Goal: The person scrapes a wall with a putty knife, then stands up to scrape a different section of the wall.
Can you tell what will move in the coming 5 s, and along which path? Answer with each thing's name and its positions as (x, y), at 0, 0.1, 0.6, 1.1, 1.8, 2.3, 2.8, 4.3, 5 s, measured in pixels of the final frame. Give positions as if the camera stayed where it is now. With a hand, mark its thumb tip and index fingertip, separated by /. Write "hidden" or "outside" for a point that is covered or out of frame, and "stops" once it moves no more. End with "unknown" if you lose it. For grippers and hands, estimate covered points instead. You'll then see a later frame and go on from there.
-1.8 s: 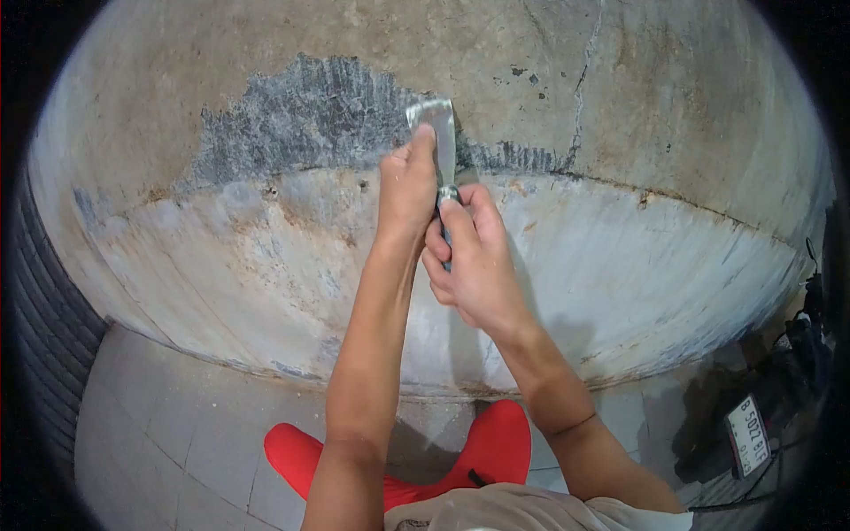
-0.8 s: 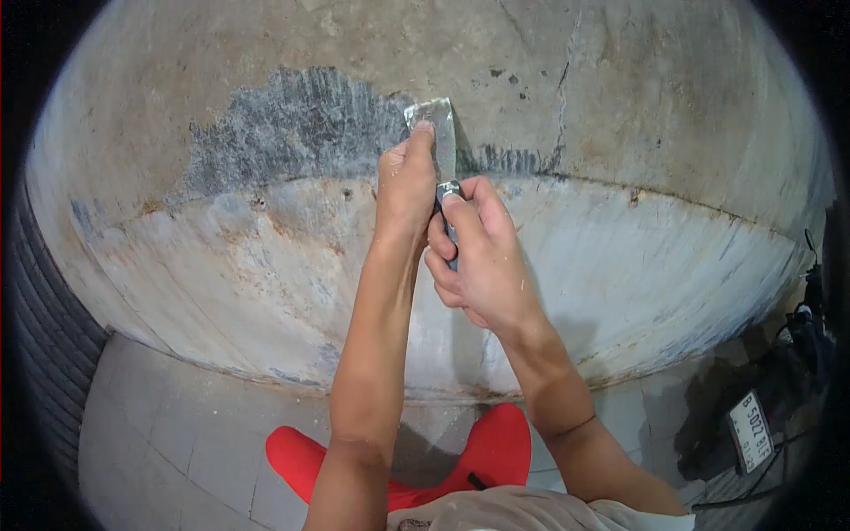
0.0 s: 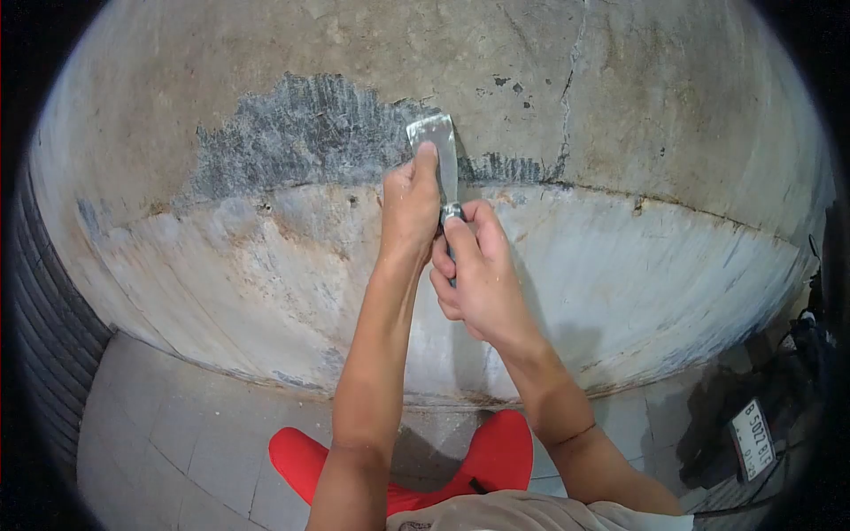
metal putty knife with dark handle: (449, 192) (448, 181) (446, 166) (460, 231) (468, 191) (479, 213) (476, 192) (493, 194) (491, 182)
left hand: (426, 137)/(450, 169) (424, 126)/(448, 158) (421, 113)/(449, 147) (441, 168)/(460, 198) (446, 137)/(466, 170) (460, 157)/(482, 183) (455, 137)/(472, 173) (473, 141)/(491, 173) (471, 126)/(491, 155)
right hand: (451, 215)/(448, 224) (451, 202)/(451, 212) (449, 185)/(448, 196) (461, 250)/(461, 258) (472, 214)/(470, 223) (481, 232)/(478, 242) (480, 222)/(480, 229) (500, 221)/(497, 228) (494, 202)/(495, 211)

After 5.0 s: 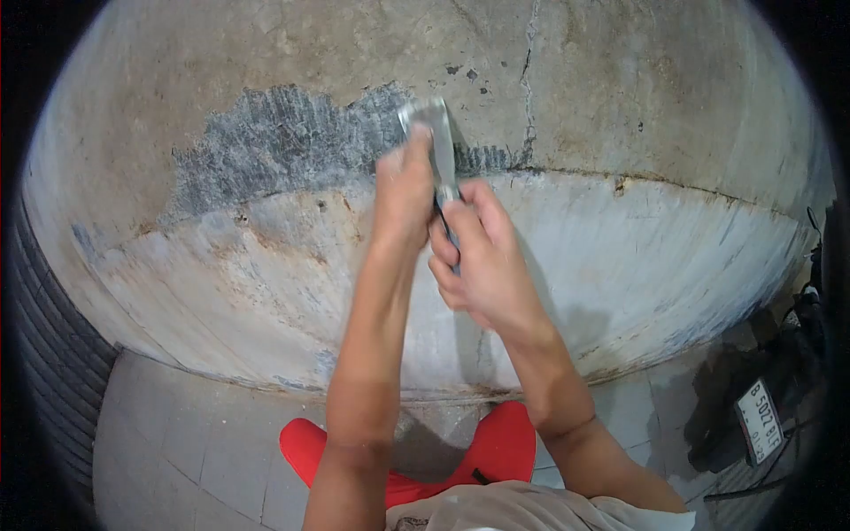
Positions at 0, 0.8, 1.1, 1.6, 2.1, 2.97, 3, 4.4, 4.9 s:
metal putty knife with dark handle: (445, 175) (436, 202) (405, 159) (458, 250) (489, 351) (546, 232) (542, 228) (527, 209) (512, 170)
left hand: (421, 119)/(447, 146) (411, 150)/(435, 182) (374, 113)/(408, 133) (427, 388)/(449, 355) (406, 468)/(398, 448) (405, 482)/(399, 470) (412, 485)/(406, 475) (424, 477)/(418, 473) (425, 477)/(420, 474)
right hand: (446, 196)/(449, 205) (445, 221)/(445, 229) (407, 178)/(414, 190) (481, 277)/(481, 240) (514, 376)/(508, 347) (545, 263)/(543, 215) (540, 258)/(538, 209) (529, 240)/(520, 184) (517, 214)/(501, 160)

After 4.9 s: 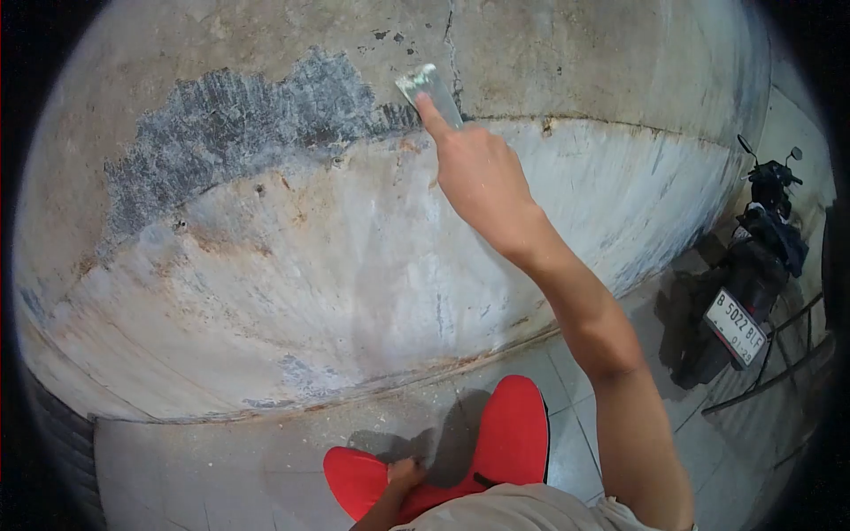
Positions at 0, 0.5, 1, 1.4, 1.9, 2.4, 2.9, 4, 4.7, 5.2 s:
metal putty knife with dark handle: (446, 117) (447, 138) (430, 136) (415, 108) (400, 98) (402, 151) (398, 103) (412, 98) (421, 90) (406, 73)
right hand: (457, 157)/(435, 110) (459, 170)/(429, 113) (446, 174)/(418, 123) (433, 153)/(401, 99) (415, 138)/(381, 81) (415, 176)/(387, 124) (417, 143)/(383, 93) (428, 136)/(399, 86) (431, 122)/(408, 69) (419, 115)/(391, 61)

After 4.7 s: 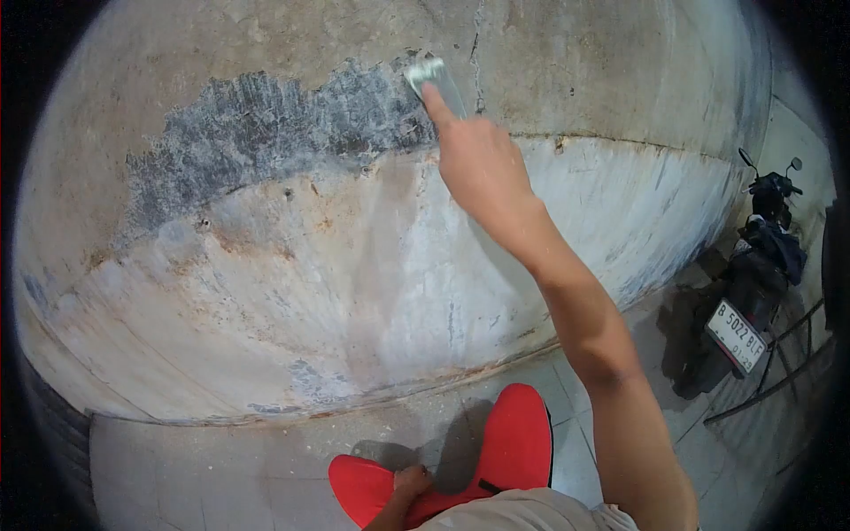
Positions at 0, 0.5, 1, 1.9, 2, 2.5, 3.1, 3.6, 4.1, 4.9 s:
metal putty knife with dark handle: (452, 108) (438, 91) (456, 127) (473, 114) (478, 143) (462, 90) (476, 111) (485, 132) (487, 136) (487, 99)
right hand: (459, 138)/(440, 87) (449, 130)/(425, 79) (463, 151)/(449, 100) (480, 145)/(465, 95) (488, 164)/(471, 114) (469, 123)/(452, 68) (483, 149)/(469, 100) (485, 149)/(481, 107) (485, 164)/(479, 121) (486, 122)/(478, 78)

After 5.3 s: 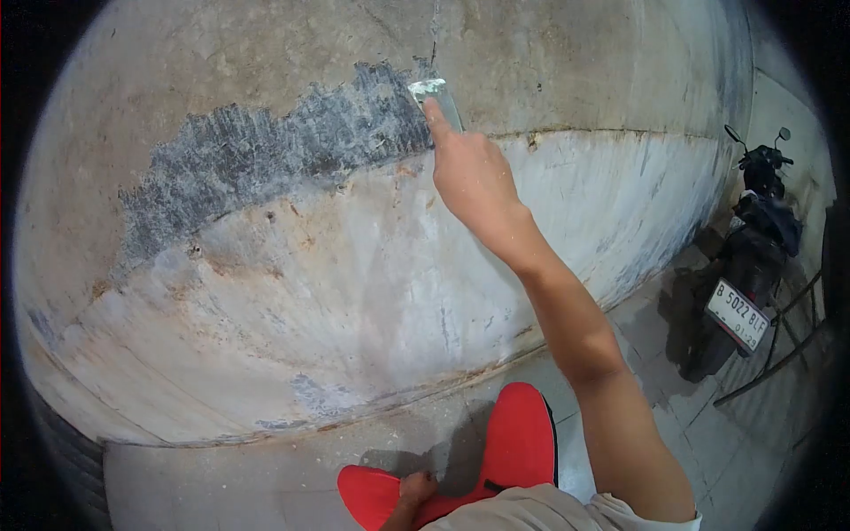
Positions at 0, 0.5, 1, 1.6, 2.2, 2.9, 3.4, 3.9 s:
metal putty knife with dark handle: (449, 125) (436, 91) (439, 129) (429, 102) (404, 74) (382, 75) (392, 124) hidden
right hand: (454, 145)/(443, 100) (448, 115)/(427, 69) (451, 156)/(430, 111) (440, 119)/(414, 71) (416, 104)/(384, 58) (397, 105)/(362, 59) (405, 144)/(370, 104) (436, 439)/(435, 433)

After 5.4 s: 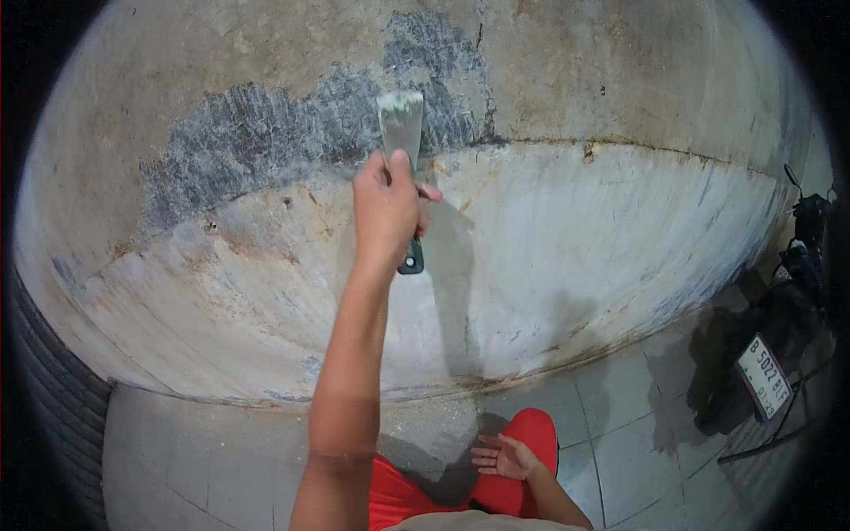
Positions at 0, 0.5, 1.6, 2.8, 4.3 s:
metal putty knife with dark handle: (404, 181) (382, 179) (459, 154) (415, 225) (453, 225)
left hand: (405, 155)/(413, 173) (392, 135)/(399, 152) (465, 127)/(468, 141) (413, 189)/(424, 201) (460, 196)/(458, 217)

